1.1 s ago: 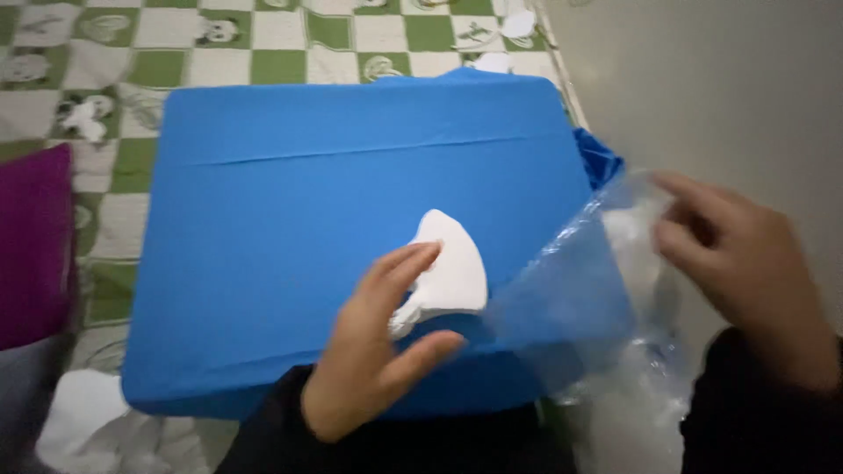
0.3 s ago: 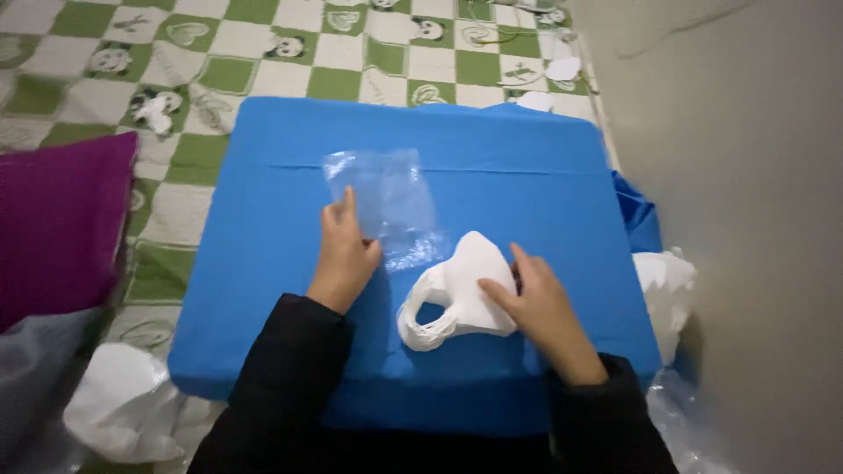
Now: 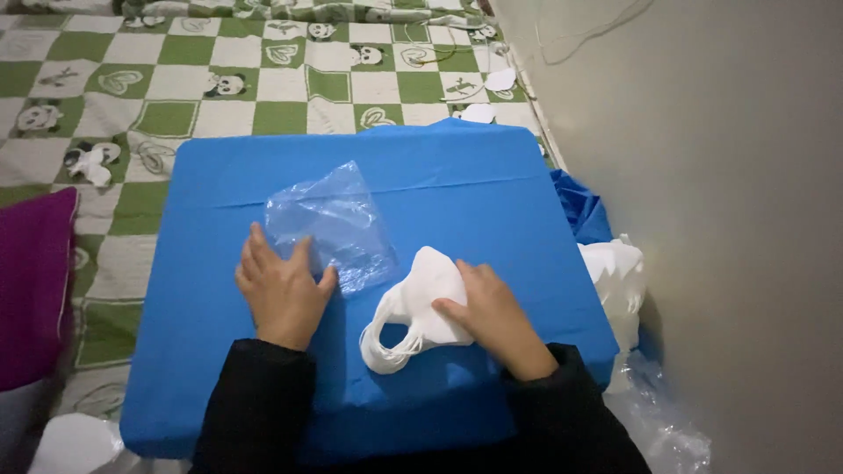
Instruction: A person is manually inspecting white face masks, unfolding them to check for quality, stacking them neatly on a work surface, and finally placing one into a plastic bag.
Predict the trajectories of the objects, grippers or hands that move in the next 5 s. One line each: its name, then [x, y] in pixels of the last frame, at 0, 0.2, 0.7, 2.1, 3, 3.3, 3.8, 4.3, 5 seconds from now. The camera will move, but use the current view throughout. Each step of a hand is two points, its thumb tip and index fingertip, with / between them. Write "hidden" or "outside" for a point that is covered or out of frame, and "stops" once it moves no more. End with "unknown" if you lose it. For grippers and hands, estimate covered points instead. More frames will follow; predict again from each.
stack of white face masks: [424, 303] [423, 306] [424, 304] [386, 309] [386, 304] [384, 303] [378, 299] [372, 294] [378, 273]
clear plastic bag: [335, 229] [334, 229] [346, 230] [373, 224] [378, 231] [373, 231] [366, 230] stops
left hand: [330, 271]/[306, 244] [331, 270]/[318, 242] [328, 275]/[341, 243] [360, 248]/[369, 238] [364, 284]/[309, 237] [368, 291]/[302, 249] [381, 285]/[369, 274] [365, 278]/[359, 285] [346, 286]/[347, 271]
right hand: [434, 300]/[460, 261] [429, 302]/[455, 269] [428, 304]/[452, 286] [412, 298]/[394, 275] [415, 289]/[408, 257] [415, 289]/[411, 257] [394, 299]/[397, 257] [398, 303]/[370, 272] [411, 274]/[371, 254]

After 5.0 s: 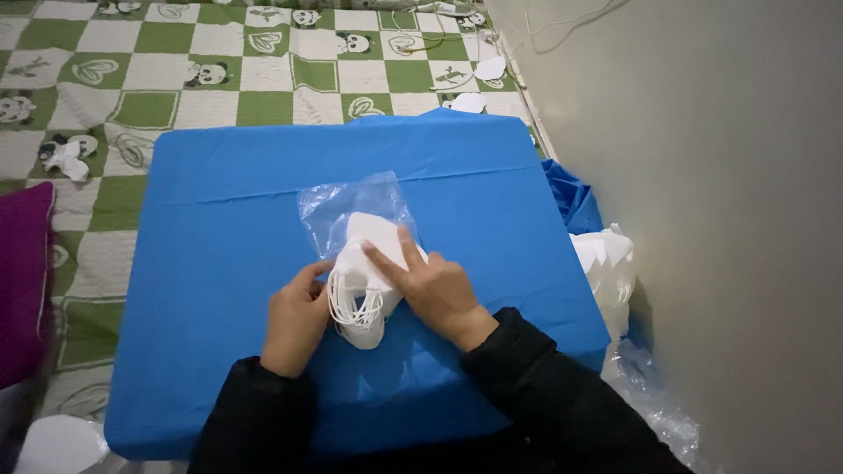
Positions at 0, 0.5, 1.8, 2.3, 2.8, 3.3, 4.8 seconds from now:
stack of white face masks: [369, 266] [368, 260] [351, 244] [339, 252] [341, 245] [346, 245] [349, 244]
clear plastic bag: [356, 221] [356, 221] [348, 254] [335, 267] [338, 259] [341, 261] [348, 258]
left hand: [337, 279]/[337, 265] [334, 284]/[331, 255] [341, 323]/[300, 272] [297, 323]/[272, 279] [314, 293]/[322, 260] [339, 304]/[324, 248] [325, 292]/[320, 296]
right hand: [403, 266]/[362, 246] [388, 275]/[344, 259] [359, 278]/[327, 239] [373, 312]/[347, 287] [377, 284]/[358, 257] [377, 284]/[360, 257] [381, 328]/[367, 294]

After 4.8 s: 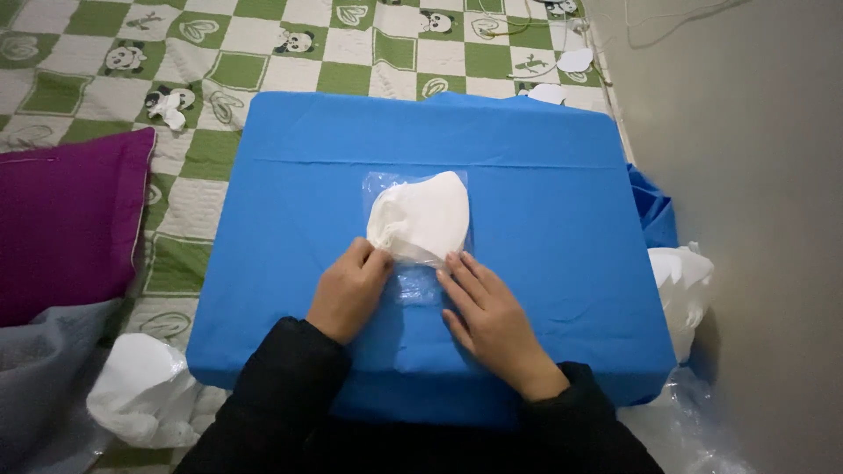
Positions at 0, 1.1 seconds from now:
right hand: [440, 307]/[431, 272] [464, 248]/[462, 249]

